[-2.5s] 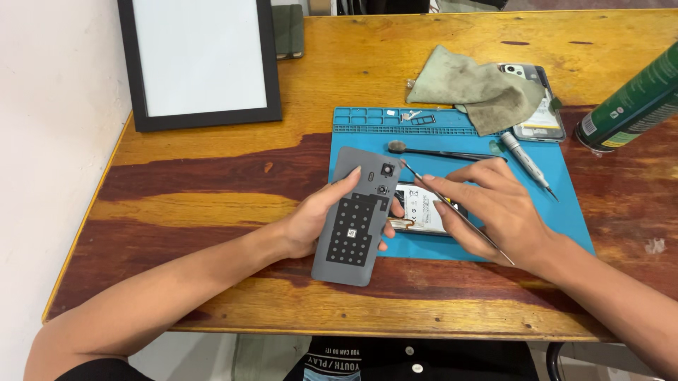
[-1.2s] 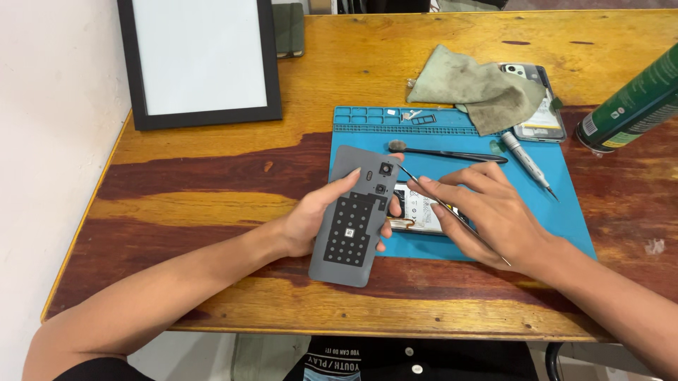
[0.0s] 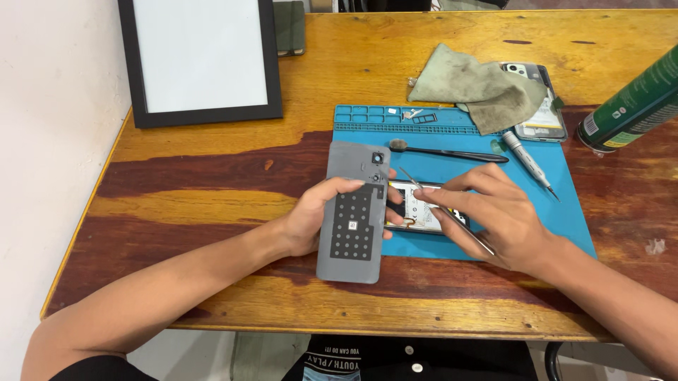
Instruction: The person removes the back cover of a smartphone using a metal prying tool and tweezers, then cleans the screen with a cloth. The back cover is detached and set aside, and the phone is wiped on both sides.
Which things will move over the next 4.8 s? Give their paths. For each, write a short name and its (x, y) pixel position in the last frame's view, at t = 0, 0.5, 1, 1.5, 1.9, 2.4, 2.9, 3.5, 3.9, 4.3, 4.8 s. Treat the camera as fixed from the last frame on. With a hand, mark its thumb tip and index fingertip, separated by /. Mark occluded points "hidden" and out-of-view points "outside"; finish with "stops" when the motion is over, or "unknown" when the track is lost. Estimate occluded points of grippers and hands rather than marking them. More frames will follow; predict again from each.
gray phone back cover: (354, 213) (365, 200) (366, 212) (365, 216) stops
metal prying tool: (447, 212) (452, 216) (458, 180) (456, 200) (440, 195) (443, 196) (443, 198) (443, 197) (441, 196) (453, 186) (446, 200)
left hand: (359, 178)/(396, 175) (370, 176)/(390, 156) (383, 197)/(396, 185) (385, 201)/(390, 201) (385, 197)/(392, 193) (383, 195)/(392, 189) (383, 196)/(392, 190) (381, 194)/(388, 193) (383, 196)/(393, 193) (382, 193)/(391, 188) (382, 196)/(390, 194)
right hand: (437, 216)/(425, 191) (435, 217)/(422, 188) (456, 199)/(453, 136) (454, 204)/(456, 198) (441, 203)/(436, 188) (440, 206)/(439, 191) (437, 206)/(436, 190) (436, 204)/(437, 189) (435, 200)/(441, 193) (443, 190)/(452, 187) (435, 202)/(446, 202)

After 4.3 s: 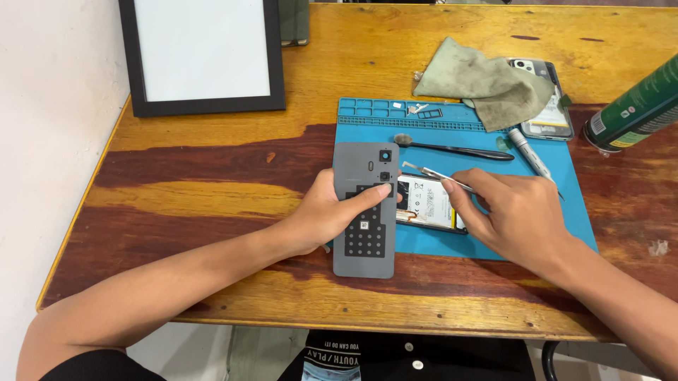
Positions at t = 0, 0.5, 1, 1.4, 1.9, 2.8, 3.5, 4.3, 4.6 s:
gray phone back cover: (366, 211) (364, 213) (363, 213) (362, 214) (373, 210) (377, 188) (413, 204) (404, 244) (407, 249)
metal prying tool: (458, 184) (450, 197) (450, 198) (449, 201) (451, 194) (451, 192) (480, 143) (449, 173) (444, 175)
left hand: (386, 190)/(395, 184) (386, 192)/(393, 190) (384, 191)/(392, 187) (385, 192)/(393, 191) (380, 194)/(394, 184) (358, 170)/(372, 147) (386, 204)/(395, 175) (399, 233)/(425, 190) (395, 228)/(410, 194)
right hand: (448, 187)/(457, 185) (440, 200)/(451, 200) (441, 203)/(448, 200) (441, 206)/(447, 199) (442, 197)/(453, 195) (436, 203)/(445, 205) (474, 157)/(463, 178) (445, 182)/(434, 196) (445, 172)/(424, 184)

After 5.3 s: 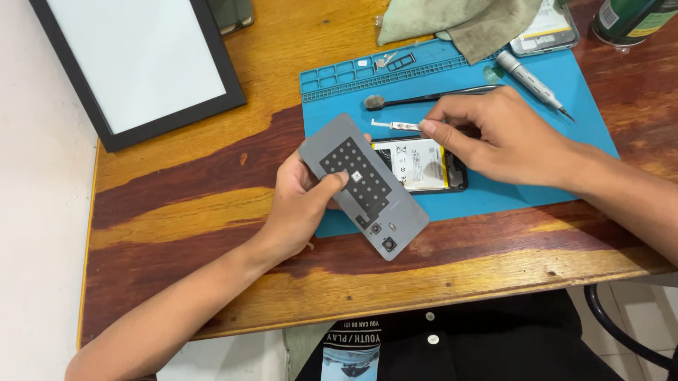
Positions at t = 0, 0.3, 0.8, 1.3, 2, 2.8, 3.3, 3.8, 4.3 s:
gray phone back cover: (364, 187) (366, 182) (361, 203) (364, 206) (369, 213) (367, 214) (368, 220) (366, 222) (364, 227)
metal prying tool: (429, 128) (427, 138) (416, 149) (415, 139) (416, 144) (417, 152) (416, 153) stops
left hand: (342, 175)/(349, 144) (345, 176)/(340, 126) (349, 170)/(352, 142) (353, 176)/(362, 133) (358, 184)/(366, 138) (356, 183)/(366, 140) (359, 189)/(372, 146) (360, 191)/(372, 149) (358, 193)/(375, 156)
right hand: (423, 133)/(425, 134) (417, 146)/(422, 144) (413, 153)/(431, 159) (410, 146)/(424, 149) (411, 154)/(423, 154) (414, 159)/(425, 160) (411, 160)/(423, 162) stops

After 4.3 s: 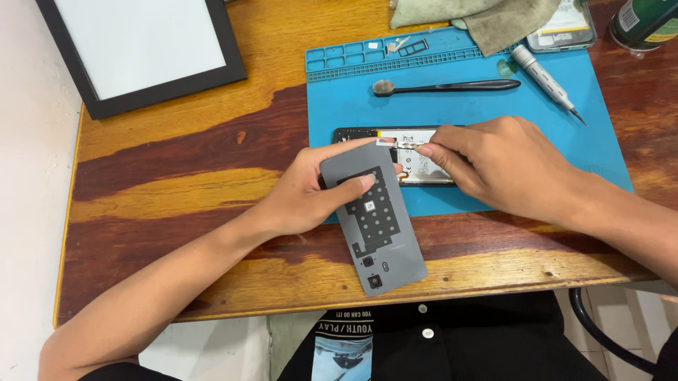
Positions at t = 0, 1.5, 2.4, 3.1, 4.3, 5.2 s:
gray phone back cover: (373, 218) (369, 231) stops
metal prying tool: (432, 149) (437, 160) (436, 160) (438, 156) (434, 165) (431, 171)
left hand: (371, 182)/(390, 145) (373, 193)/(393, 163) stops
right hand: (426, 155)/(440, 159) (422, 170)/(433, 160) (419, 169)/(429, 163) (423, 165)/(436, 159) (417, 173)/(428, 166) (415, 176)/(429, 176)

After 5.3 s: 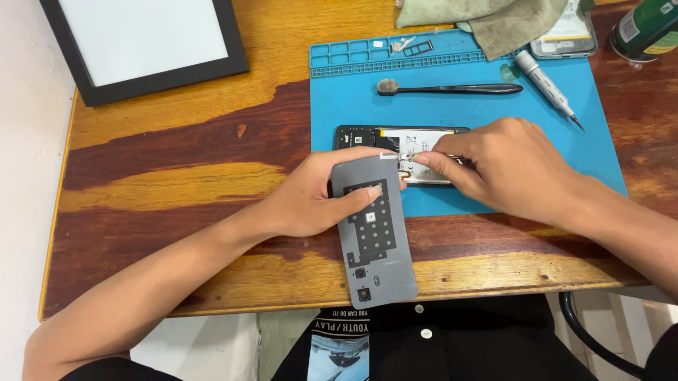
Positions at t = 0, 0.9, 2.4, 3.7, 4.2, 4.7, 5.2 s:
gray phone back cover: (374, 231) (372, 223) (373, 224) (370, 215) (374, 208) (388, 126) (428, 78)
metal prying tool: (443, 159) (449, 154) (444, 155) (434, 157) (453, 129) (474, 101) (502, 93)
left hand: (377, 193)/(401, 168) (377, 187)/(396, 151) (375, 188)/(398, 158) (374, 179)/(395, 158) (371, 174)/(389, 134) (344, 131)/(324, 115) (375, 187)/(357, 94)
right hand: (424, 167)/(435, 162) (427, 160)/(438, 156) (426, 160)/(438, 159) (426, 156)/(440, 156) (440, 127)/(460, 138) (453, 106)/(464, 119) (487, 105)/(470, 69)

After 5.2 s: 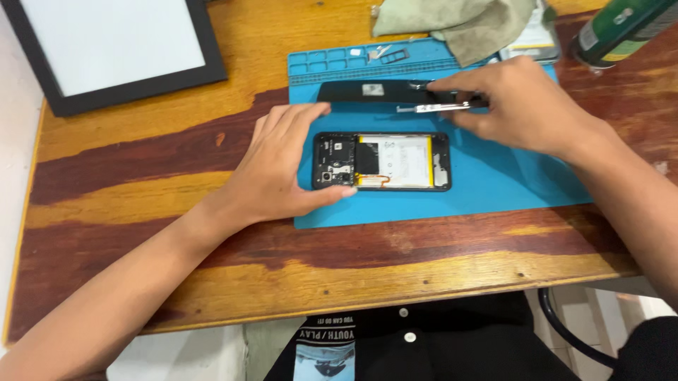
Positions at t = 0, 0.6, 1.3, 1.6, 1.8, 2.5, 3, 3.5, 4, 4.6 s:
gray phone back cover: (394, 92) (422, 34) (422, 34) (422, 34) (422, 34) (422, 34) (422, 34) (422, 34) (422, 34) (457, 16)
metal prying tool: (453, 107) (530, 29) (455, 61) stops
opened black smartphone: (382, 162) (384, 161) (386, 162) (388, 163) (385, 162) (384, 124) (389, 137) (387, 145) stops
black toothbrush: (417, 99) (417, 99) (440, 62) (435, 108) (436, 106) (445, 163) (436, 130) (426, 114) (501, 126) (495, 112)
stained green cloth: (458, 19) (458, 19) (458, 19) (458, 19) (458, 19) (458, 19) (458, 19) (458, 19) (458, 19) outside
left hand: (349, 195)/(328, 107) (352, 203)/(346, 122) (353, 199)/(348, 127) (355, 200)/(342, 140) (354, 200)/(337, 142) (322, 150)/(325, 138) (324, 175)/(328, 166) (345, 179)/(329, 99) (344, 190)/(336, 114) (343, 192)/(333, 132)
right hand: (450, 116)/(433, 84) (485, 55)/(487, 46) (460, 75)/(472, 54) (445, 102)/(460, 95) (440, 106)/(459, 90) (443, 147)/(448, 130) (442, 134)/(450, 126) (432, 119)/(458, 115) (476, 84)/(492, 61) outside

